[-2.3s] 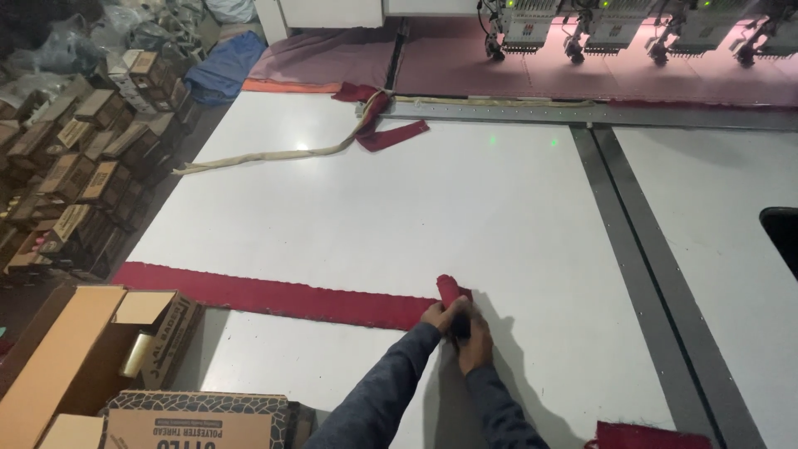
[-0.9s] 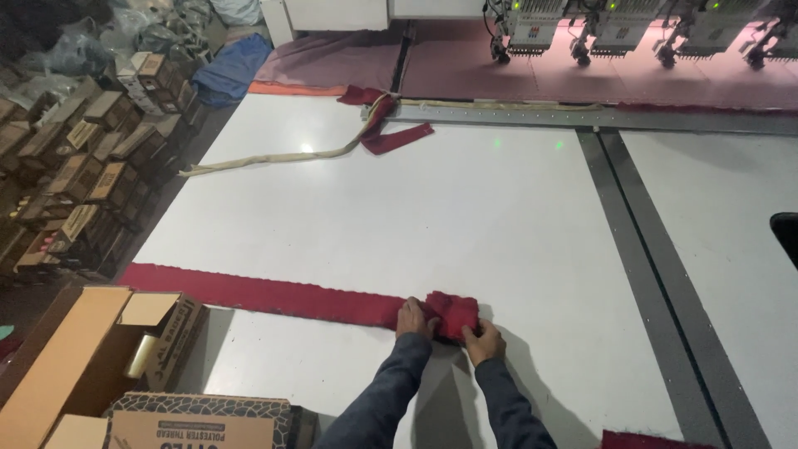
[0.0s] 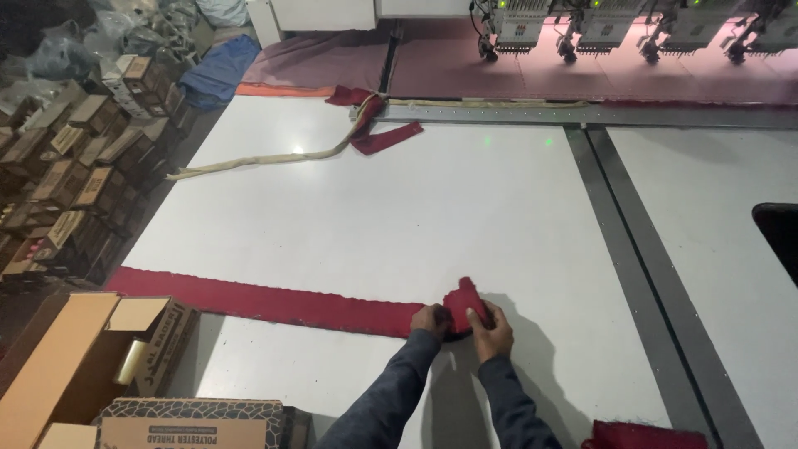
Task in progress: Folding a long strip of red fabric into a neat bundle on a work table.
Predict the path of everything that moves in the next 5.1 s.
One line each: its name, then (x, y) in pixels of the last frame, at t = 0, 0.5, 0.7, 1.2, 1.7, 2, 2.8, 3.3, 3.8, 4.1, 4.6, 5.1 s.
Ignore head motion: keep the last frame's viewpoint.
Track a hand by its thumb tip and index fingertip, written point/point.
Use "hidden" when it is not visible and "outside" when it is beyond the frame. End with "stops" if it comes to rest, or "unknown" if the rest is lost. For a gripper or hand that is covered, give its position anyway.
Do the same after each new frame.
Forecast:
left hand: (448, 319)/(446, 310) (445, 311)/(447, 316) (434, 294)/(437, 311) (434, 311)/(420, 310) (430, 319)/(411, 309) (430, 315)/(411, 309) (442, 306)/(439, 282) (445, 305)/(452, 299) (449, 309)/(455, 297) (446, 311)/(454, 306) (450, 330)/(447, 296) (431, 367)/(448, 301)
right hand: (466, 308)/(481, 300) (445, 324)/(455, 303) (447, 328)/(454, 307) (460, 350)/(441, 314) (461, 340)/(442, 318) (465, 340)/(445, 315) (460, 344)/(452, 306) (453, 341)/(461, 305) (465, 351)/(462, 306) (460, 357)/(460, 305) (452, 358)/(459, 302) (446, 357)/(451, 301)

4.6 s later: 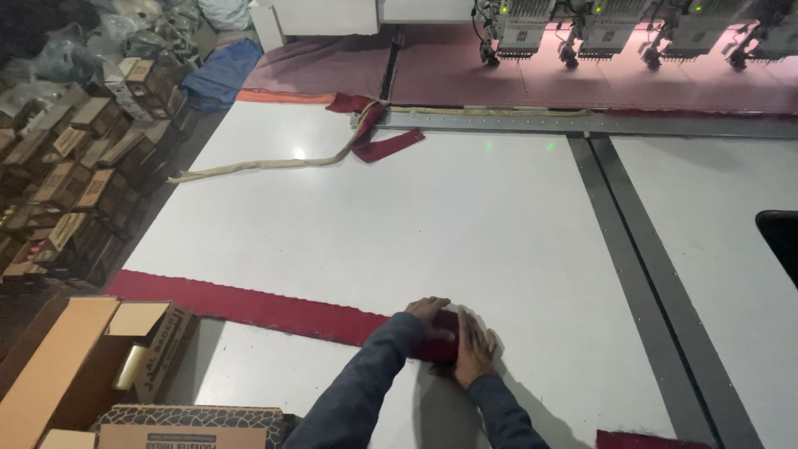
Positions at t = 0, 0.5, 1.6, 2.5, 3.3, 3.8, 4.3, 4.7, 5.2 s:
left hand: (452, 337)/(449, 302) (433, 374)/(450, 308) (439, 359)/(451, 313) (454, 367)/(449, 305) (442, 336)/(431, 303) (439, 336)/(429, 303) (428, 330)/(434, 310) (427, 335)/(429, 326) (428, 337)/(433, 324)
right hand: (453, 365)/(461, 309) (448, 364)/(453, 308) (455, 359)/(455, 311) (446, 363)/(458, 309) (438, 352)/(445, 317) (441, 348)/(443, 318) (445, 350)/(444, 319) (442, 347)/(465, 314) (451, 338)/(470, 328)

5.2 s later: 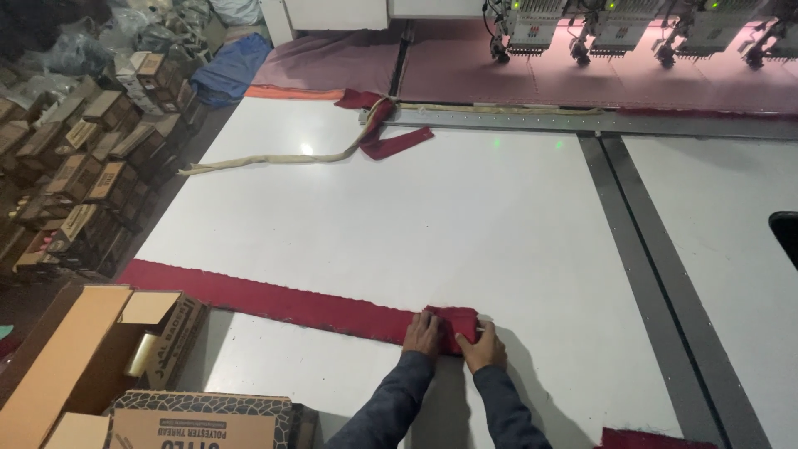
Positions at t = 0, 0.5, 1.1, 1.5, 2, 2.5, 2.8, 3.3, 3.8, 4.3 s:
left hand: (434, 332)/(439, 319) (462, 335)/(457, 320) (467, 312)/(464, 317) (465, 311)/(453, 314) (456, 319)/(449, 313) (441, 319)/(427, 309) (430, 316)/(420, 298) (428, 319)/(432, 301) (445, 336)/(455, 322) (446, 332)/(453, 321)
right hand: (456, 334)/(476, 324) (469, 331)/(478, 333) (464, 317)/(484, 312) (450, 338)/(464, 309) (463, 343)/(467, 311) (464, 352)/(457, 315) (464, 353)/(464, 314) (473, 349)/(472, 315) (466, 337)/(471, 314) (469, 335)/(491, 317)

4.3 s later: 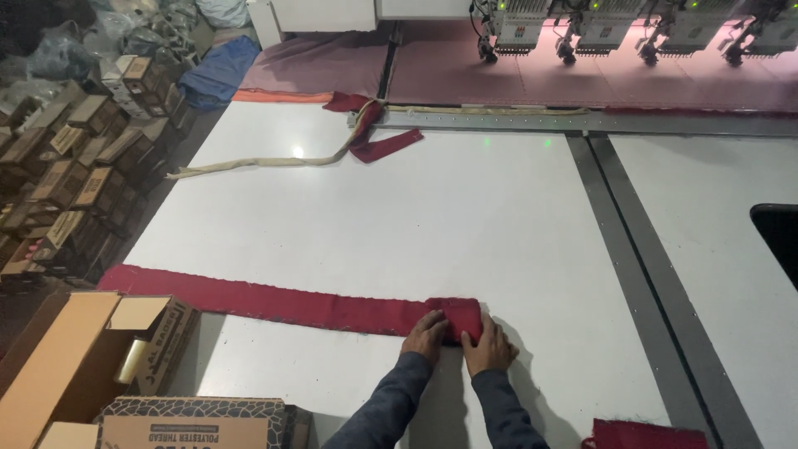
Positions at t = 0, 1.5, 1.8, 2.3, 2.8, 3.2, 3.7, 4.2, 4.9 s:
left hand: (441, 330)/(448, 320) (451, 301)/(448, 314) (461, 303)/(446, 312) (446, 313)/(444, 314) (440, 313)/(439, 315) (439, 315)/(428, 312) (424, 309)/(419, 299) (445, 333)/(446, 306) (448, 337)/(441, 306)
right hand: (464, 332)/(485, 314) (454, 324)/(472, 312) (461, 333)/(460, 310) (452, 339)/(460, 301) (469, 351)/(460, 306) (471, 348)/(453, 308) (472, 347)/(457, 310) (450, 348)/(456, 308) (448, 341)/(454, 310)

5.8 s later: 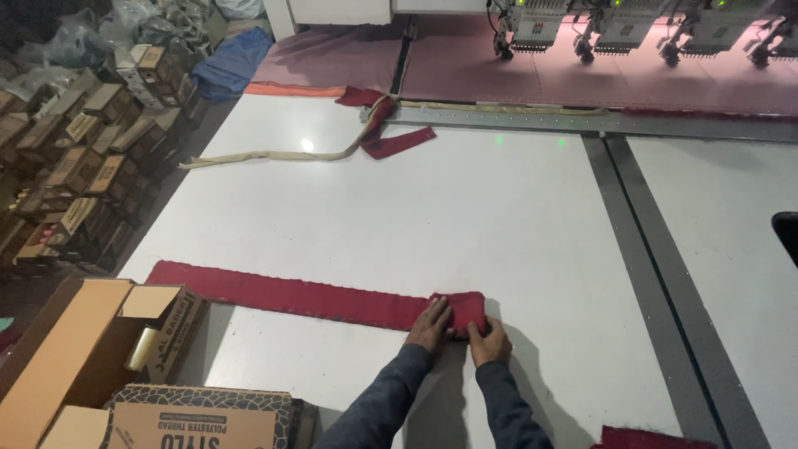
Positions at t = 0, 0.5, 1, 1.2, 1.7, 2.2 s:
long red fabric strip: (330, 302) (340, 304) (341, 302) (341, 303) (343, 305) (348, 301)
left hand: (452, 328)/(450, 305) (438, 322)/(446, 312) (445, 323)/(450, 314) (446, 322)/(453, 317) (442, 321)/(447, 310) (455, 315)/(459, 309)

